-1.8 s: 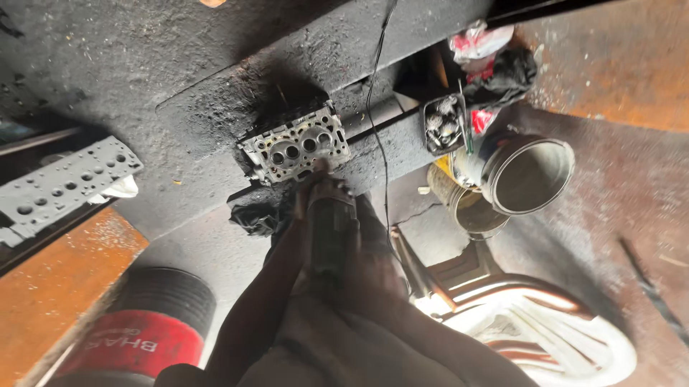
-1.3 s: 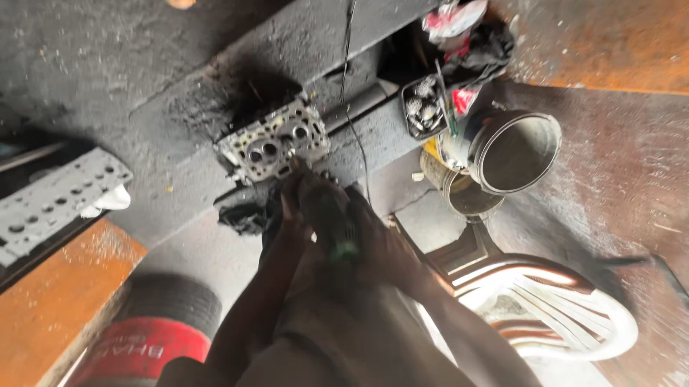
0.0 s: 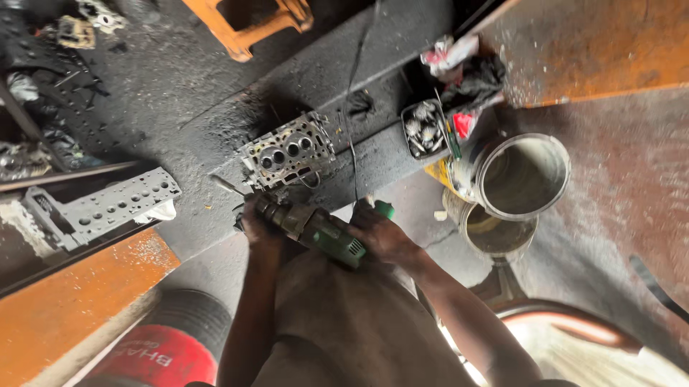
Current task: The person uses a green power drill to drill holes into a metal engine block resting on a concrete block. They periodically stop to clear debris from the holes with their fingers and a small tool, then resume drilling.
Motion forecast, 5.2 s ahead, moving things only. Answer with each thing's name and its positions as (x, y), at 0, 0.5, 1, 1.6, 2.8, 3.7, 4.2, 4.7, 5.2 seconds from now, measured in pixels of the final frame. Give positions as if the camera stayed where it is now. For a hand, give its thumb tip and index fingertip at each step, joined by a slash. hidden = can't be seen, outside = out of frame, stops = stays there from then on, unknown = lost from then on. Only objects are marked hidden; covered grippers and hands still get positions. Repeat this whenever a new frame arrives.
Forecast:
green power drill: (323, 233) (276, 305) (280, 304) (245, 301) (313, 268) (416, 215) (435, 210) (427, 210) (385, 218)
long narrow wire brush bit: (227, 186) (244, 180) (254, 160) (227, 140) (304, 158) (385, 120) (413, 121) stops
round wire cup brush bit: hidden hidden hidden hidden hidden hidden (416, 110) (389, 117) (331, 182)
left hand: (256, 195)/(262, 194) (229, 283)/(219, 289) (237, 291)/(234, 288) (194, 261)/(193, 247) (297, 210)/(299, 208) (422, 124)/(418, 126) (428, 119)/(423, 98) (406, 126)/(406, 103) (341, 174)/(324, 162)
right hand: (362, 236)/(340, 221) (323, 290)/(302, 280) (328, 289)/(311, 278) (287, 303)/(260, 286) (334, 273)/(329, 249) (433, 243)/(438, 214) (437, 237)/(451, 211) (436, 237)/(445, 209) (402, 252)/(397, 216)

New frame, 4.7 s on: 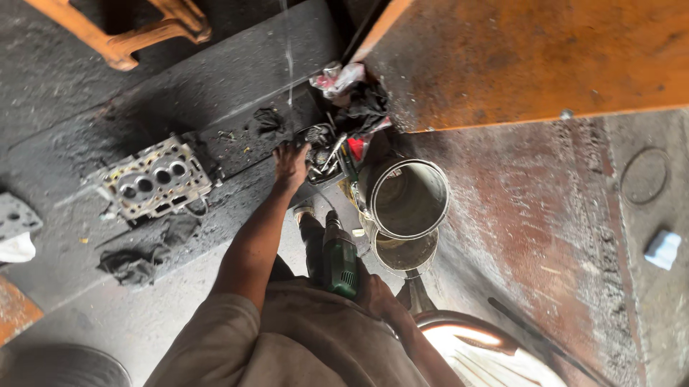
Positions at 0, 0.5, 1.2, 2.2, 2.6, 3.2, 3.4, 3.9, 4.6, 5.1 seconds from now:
green power drill: (339, 260) (282, 284) outside outside outside outside outside outside outside outside
round wire cup brush bit: (293, 152) (218, 233) (81, 346) outside outside outside outside outside outside outside
left hand: (314, 161)/(311, 136) (230, 224)/(209, 208) (77, 329)/(84, 324) outside outside outside outside outside outside outside
right hand: (349, 293)/(360, 257) (301, 328)/(297, 278) outside outside outside outside outside outside outside outside

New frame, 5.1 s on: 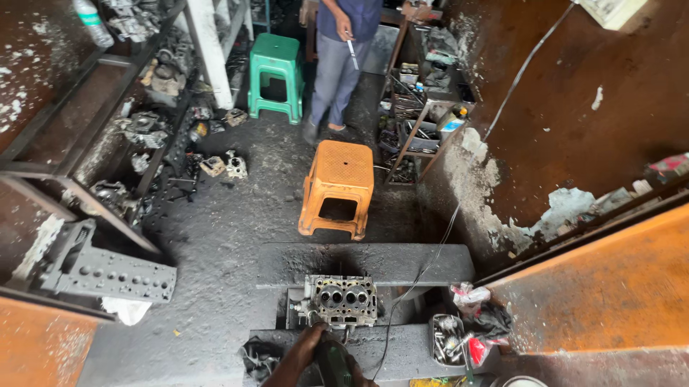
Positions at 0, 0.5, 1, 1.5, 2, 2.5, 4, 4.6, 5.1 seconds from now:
green power drill: (333, 363) (365, 355) (385, 374) (364, 365) (326, 349) (321, 369) (321, 313) (312, 302) (280, 309)
round wire cup brush bit: (317, 319) (342, 312) (360, 327) (338, 315) (306, 302) (303, 326) (298, 273) (295, 254) (269, 273)
left hand: (331, 320)/(336, 327) (360, 305)/(364, 312) (373, 318)/(377, 322) (355, 318)/(359, 311) (322, 305)/(321, 310) (320, 323)/(321, 325) (312, 266)/(319, 265) (313, 263)/(313, 269) (287, 272)/(291, 279)
right hand: (339, 380)/(353, 345) (367, 368)/(377, 329) outside/(398, 353) outside/(376, 349) (330, 366)/(347, 335) outside/(337, 354) (337, 340)/(335, 302) (321, 325)/(328, 295) (282, 336)/(298, 300)

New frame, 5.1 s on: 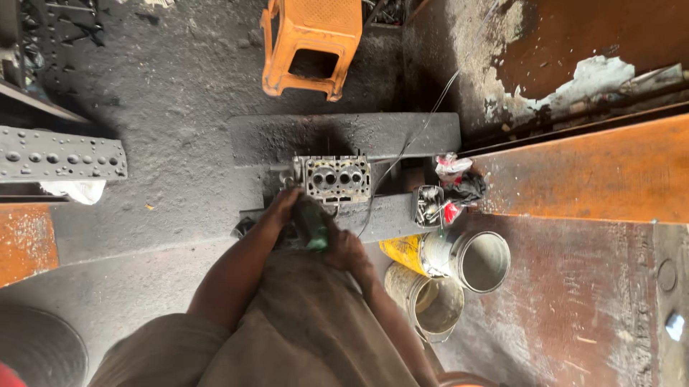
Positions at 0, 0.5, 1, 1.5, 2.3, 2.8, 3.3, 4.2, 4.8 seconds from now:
green power drill: (310, 220) (285, 200) (293, 202) (299, 193) (334, 205) (372, 208) (416, 220) (433, 211) (412, 204)
round wire cup brush bit: (290, 181) (275, 161) (288, 149) (293, 128) (323, 142) (361, 151) (404, 163) (429, 163) (391, 155)
left hand: (311, 180)/(314, 184) (294, 161)/(300, 165) (301, 155)/(304, 163) (311, 145)/(311, 151) (344, 158)/(338, 162) (379, 166)/(373, 170) (424, 175)/(416, 178) (438, 176)/(432, 180) (412, 162)/(403, 165)
right hand: (318, 248)/(330, 211) (292, 228)/(307, 188) (289, 228)/(311, 191) (290, 223)/(317, 195) (342, 228)/(359, 204) (378, 231)/(395, 202) (414, 242)/(433, 215) (437, 236)/(455, 208) (419, 227)/(430, 197)

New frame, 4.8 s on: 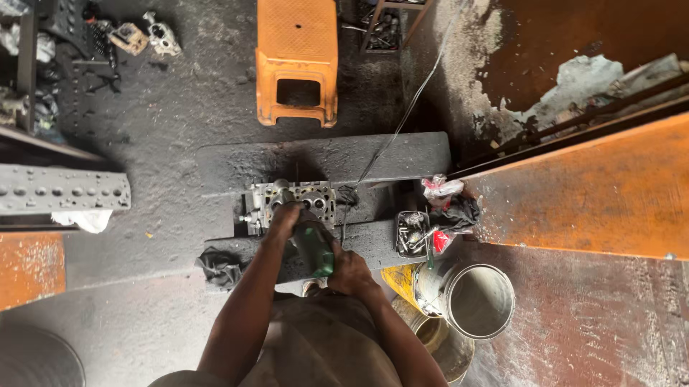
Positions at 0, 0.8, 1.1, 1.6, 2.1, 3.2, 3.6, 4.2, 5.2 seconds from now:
green power drill: (312, 244) (270, 241) (258, 245) (226, 242) (236, 237) (352, 322) (353, 320) (347, 315) (356, 325)
round wire cup brush bit: (282, 187) (232, 190) (221, 197) (202, 196) (209, 193) (301, 239) (328, 252) (332, 256) (344, 253)
left hand: (310, 193)/(307, 198) (259, 188)/(265, 191) (247, 193)/(256, 196) (217, 193)/(234, 199) (213, 191)/(236, 193) (354, 268)/(351, 270) (348, 273)/(343, 269) (351, 266)/(335, 258) (363, 270)/(353, 267)
right hand: (321, 273)/(335, 235) (289, 267)/(289, 223) (269, 276)/(269, 222) (245, 272)/(239, 218) (248, 272)/(247, 216) (363, 351)/(367, 327) (353, 349)/(368, 311) (354, 349)/(368, 309) (364, 347)/(376, 311)

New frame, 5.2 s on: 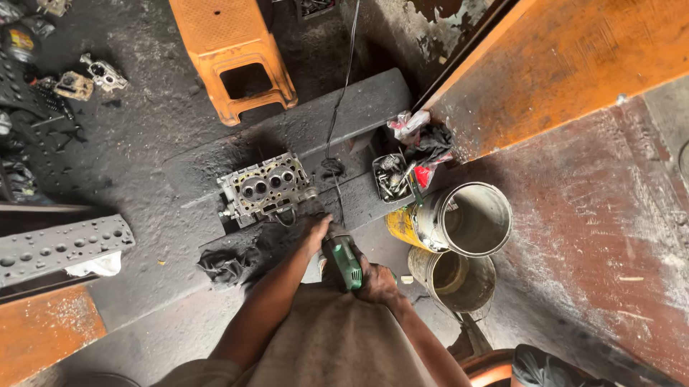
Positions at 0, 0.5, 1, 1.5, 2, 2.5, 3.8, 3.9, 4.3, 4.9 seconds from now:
green power drill: (342, 259) (341, 252) (340, 247) (310, 256) (263, 252) (251, 223) (213, 138) (207, 136) (254, 185) (197, 131)
round wire cup brush bit: (310, 197) (319, 203) (313, 207) (257, 217) (208, 207) (210, 177) (182, 140) (176, 136) (217, 153) (171, 138)
left hand: (334, 207)/(327, 209) (344, 200)/(344, 208) (332, 202)/(334, 206) (284, 218)/(284, 221) (240, 208)/(246, 213) (239, 179)/(243, 187) (180, 127)/(213, 124) (171, 127)/(207, 118) (224, 141)/(237, 144) (171, 130)/(200, 122)
right hand: (355, 276)/(358, 241) (345, 274)/(360, 238) (353, 277)/(357, 237) (331, 271)/(319, 238) (281, 270)/(271, 235) (266, 254)/(265, 208) (233, 146)/(222, 121) (225, 145)/(212, 118) (291, 195)/(265, 170) (211, 132)/(202, 121)

